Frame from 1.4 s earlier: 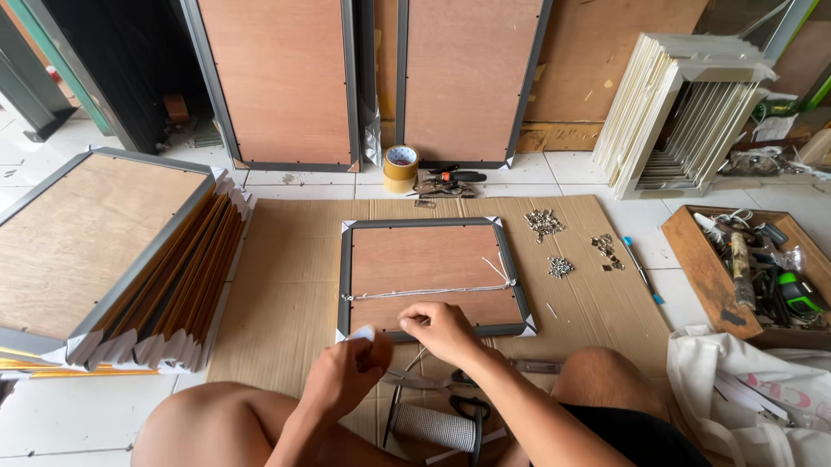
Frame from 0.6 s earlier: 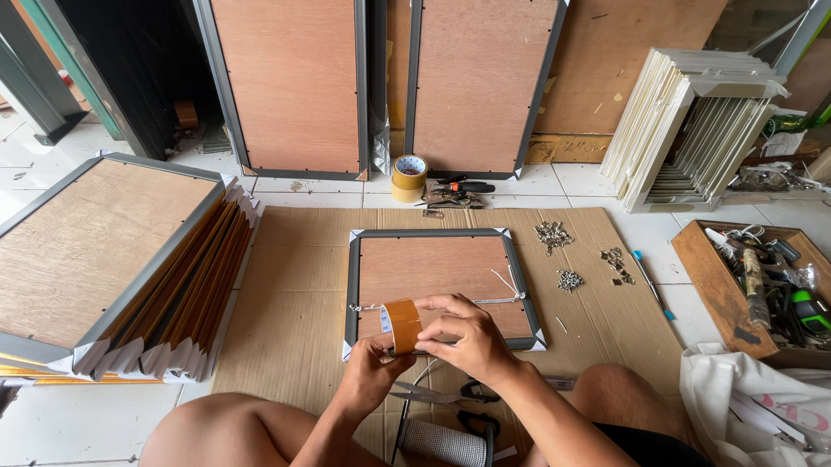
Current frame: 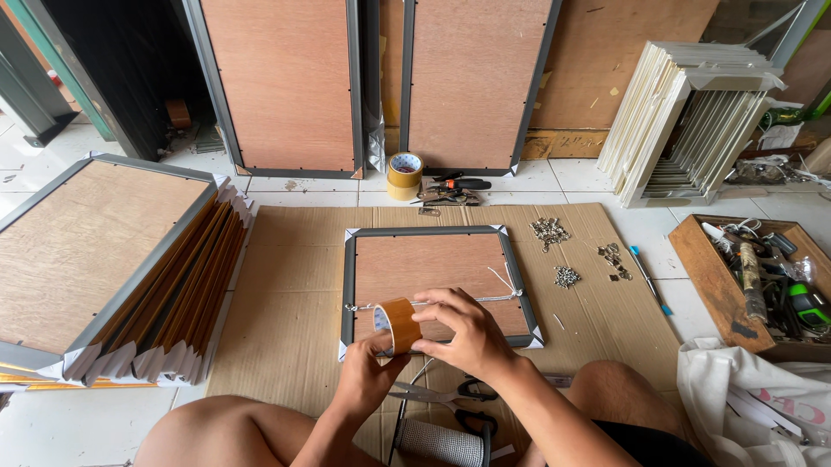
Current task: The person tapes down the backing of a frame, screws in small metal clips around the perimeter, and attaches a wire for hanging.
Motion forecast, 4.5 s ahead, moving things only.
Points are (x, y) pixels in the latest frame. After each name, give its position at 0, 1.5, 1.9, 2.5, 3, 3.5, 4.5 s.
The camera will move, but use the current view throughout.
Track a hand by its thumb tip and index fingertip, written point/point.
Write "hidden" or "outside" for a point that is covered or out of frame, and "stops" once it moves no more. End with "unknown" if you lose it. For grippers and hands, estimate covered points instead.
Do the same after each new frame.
brown packing tape roll: (397, 324) (393, 328) (397, 330) (394, 328) (393, 328) (393, 328) (404, 340)
left hand: (407, 356)/(416, 351) (395, 357)/(387, 365) (398, 358)/(392, 367) (397, 359)/(391, 364) (397, 358)/(388, 364) (394, 360)/(391, 363) (409, 370)/(396, 372)
right hand: (415, 342)/(417, 319) (413, 354)/(439, 345) (414, 354)/(432, 331) (413, 351)/(435, 336) (412, 353)/(437, 342) (415, 351)/(438, 340) (436, 328)/(427, 315)

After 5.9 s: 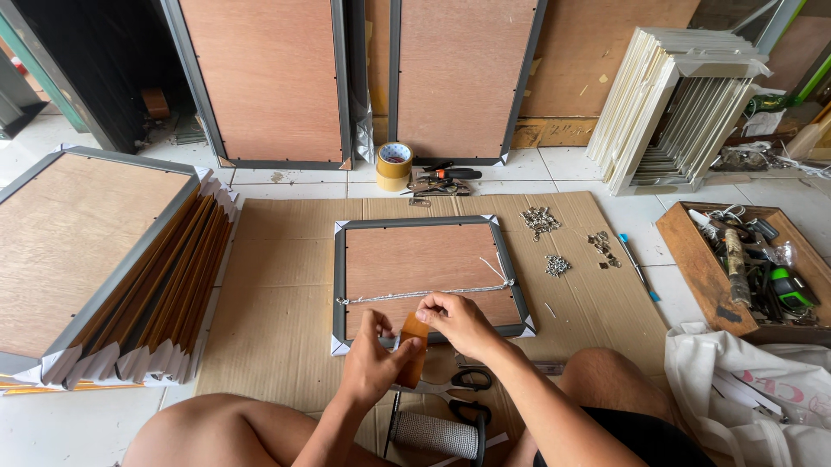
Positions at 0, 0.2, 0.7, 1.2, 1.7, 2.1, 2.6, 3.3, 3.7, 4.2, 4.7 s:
brown packing tape roll: (408, 363) (411, 368) (403, 370) (400, 365) (403, 365) (408, 367) (410, 369) (435, 371) (437, 355) (459, 363) (459, 363)
small piece of brown tape: hidden hidden hidden hidden hidden hidden hidden (432, 317) (516, 280) (521, 248) (497, 268)
left hand: (416, 341)/(390, 332) (423, 346)/(423, 328) (418, 343)/(414, 320) (410, 337)/(405, 314) (411, 336)/(406, 313) (419, 340)/(410, 311) (420, 348)/(412, 317) (435, 354)/(427, 307) (450, 344)/(445, 323) (507, 278)/(509, 273) (485, 274)/(484, 273)
right hand: (419, 314)/(422, 320) (418, 319)/(425, 325) (452, 370)/(455, 360) (435, 364)/(434, 357) (420, 321)/(418, 317) (415, 330)/(412, 323) (416, 336)/(412, 329) (436, 315)/(431, 316) (519, 275)/(520, 281) (528, 244)/(523, 245) (501, 259)/(508, 264)

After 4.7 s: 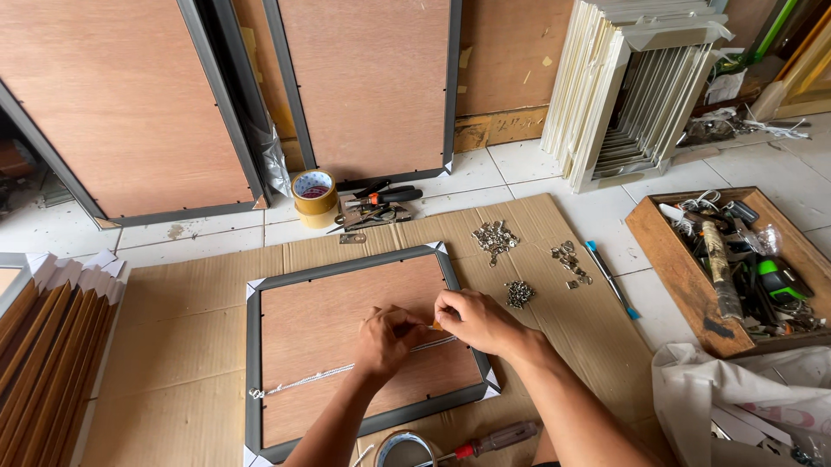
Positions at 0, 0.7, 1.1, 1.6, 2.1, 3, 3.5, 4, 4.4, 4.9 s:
right hand: (437, 317)/(447, 322) (432, 331)/(423, 302) (438, 331)/(416, 301) (437, 328)/(428, 297) (443, 336)/(430, 299) (439, 334)/(435, 297) (441, 345)/(432, 332) (428, 349)/(430, 334) (440, 334)/(437, 336) (437, 336)/(428, 335)

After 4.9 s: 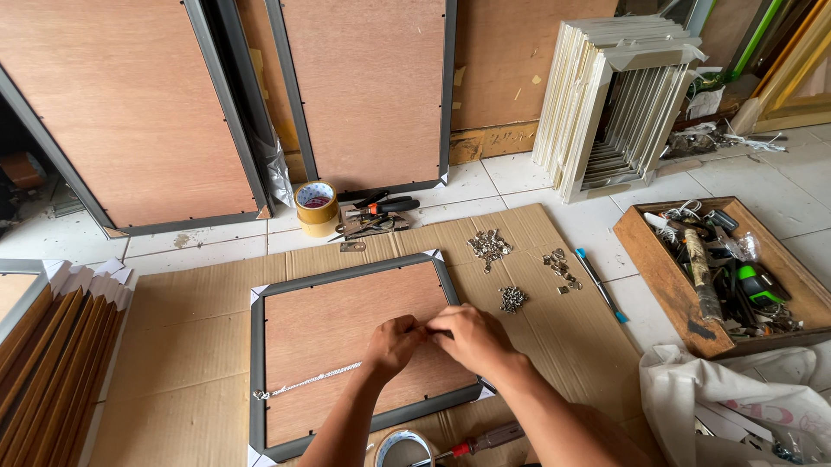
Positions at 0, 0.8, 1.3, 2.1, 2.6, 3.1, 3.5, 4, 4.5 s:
gold picture frame with hanging cord: (362, 350) (362, 350) (328, 327) outside hidden hidden outside outside outside
left hand: (425, 331)/(424, 337) (373, 389)/(360, 380) (329, 313)/(319, 321) outside unknown
right hand: (435, 335)/(427, 335) (405, 432)/(374, 352) (354, 368)/(341, 297) outside outside unknown

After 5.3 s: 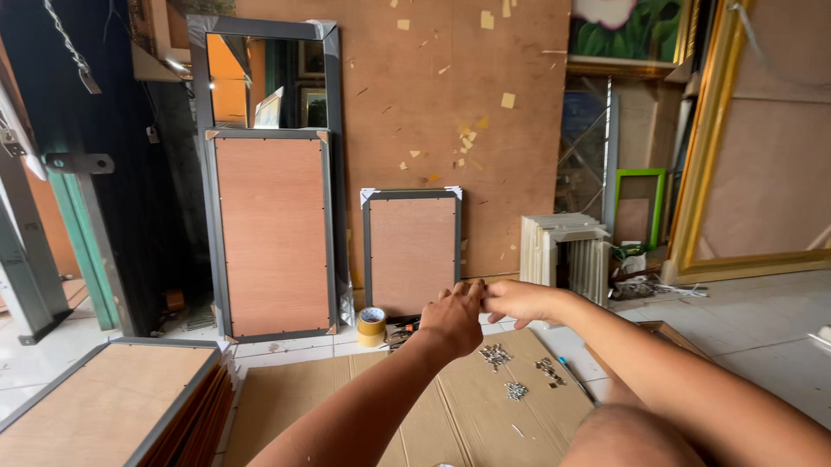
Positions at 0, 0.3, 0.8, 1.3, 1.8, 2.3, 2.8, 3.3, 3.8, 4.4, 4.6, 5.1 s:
gold picture frame with plywood backing: (104, 405) (104, 405) (104, 405) (104, 405) (104, 405) (104, 405) (104, 405) (104, 405) (94, 420) (335, 340) (381, 365) (388, 402)
left hand: (473, 326)/(481, 288) (490, 315)/(488, 272) (345, 356)/(346, 336) (390, 424)/(398, 404) (436, 423)/(430, 405) outside (346, 400)/(347, 389) (165, 406)/(173, 399) (148, 410)/(161, 427) (319, 384)/(330, 386) (366, 404)/(374, 410) (370, 450)/(374, 462)
right hand: (469, 304)/(468, 303) (471, 300)/(471, 295) (359, 360)/(357, 363) outside (426, 435)/(429, 393) (441, 459)/(447, 464) (424, 418)/(426, 425) (184, 392)/(185, 400) (186, 373)/(188, 376) (377, 365)/(382, 357) (419, 391)/(423, 390) (437, 426)/(426, 440)

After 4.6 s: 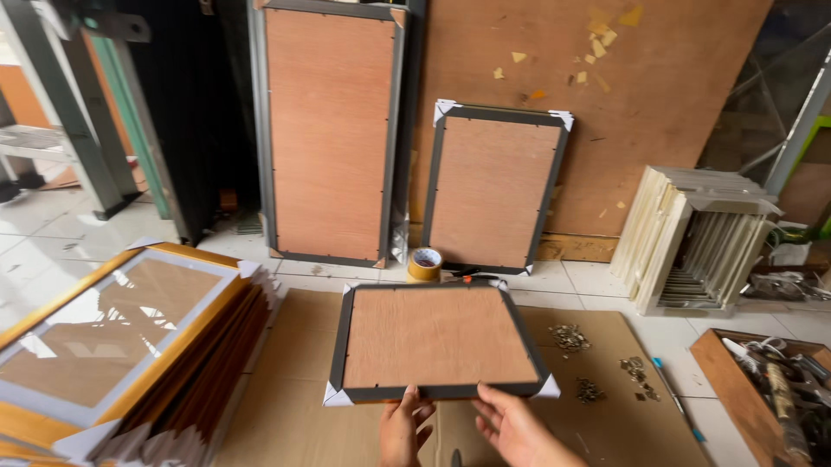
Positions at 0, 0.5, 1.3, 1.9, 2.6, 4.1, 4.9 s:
gold picture frame with plywood backing: (436, 337) (436, 371) (438, 359) stops
spool of white cord: hidden hidden outside (570, 440) (446, 426) hidden hidden
red-handled screwdriver: hidden hidden hidden hidden outside (611, 360) (608, 350)
left hand: (411, 386)/(419, 393) (408, 422)/(410, 435) (418, 406)/(423, 436) outside/(573, 453) outside/(457, 442) (563, 360)/(554, 340) (575, 363)/(572, 363)
right hand: (478, 387)/(484, 383) (491, 423)/(474, 432) (527, 375)/(498, 388) (605, 391)/(598, 393) outside (604, 363)/(596, 362) (595, 350)/(594, 348)

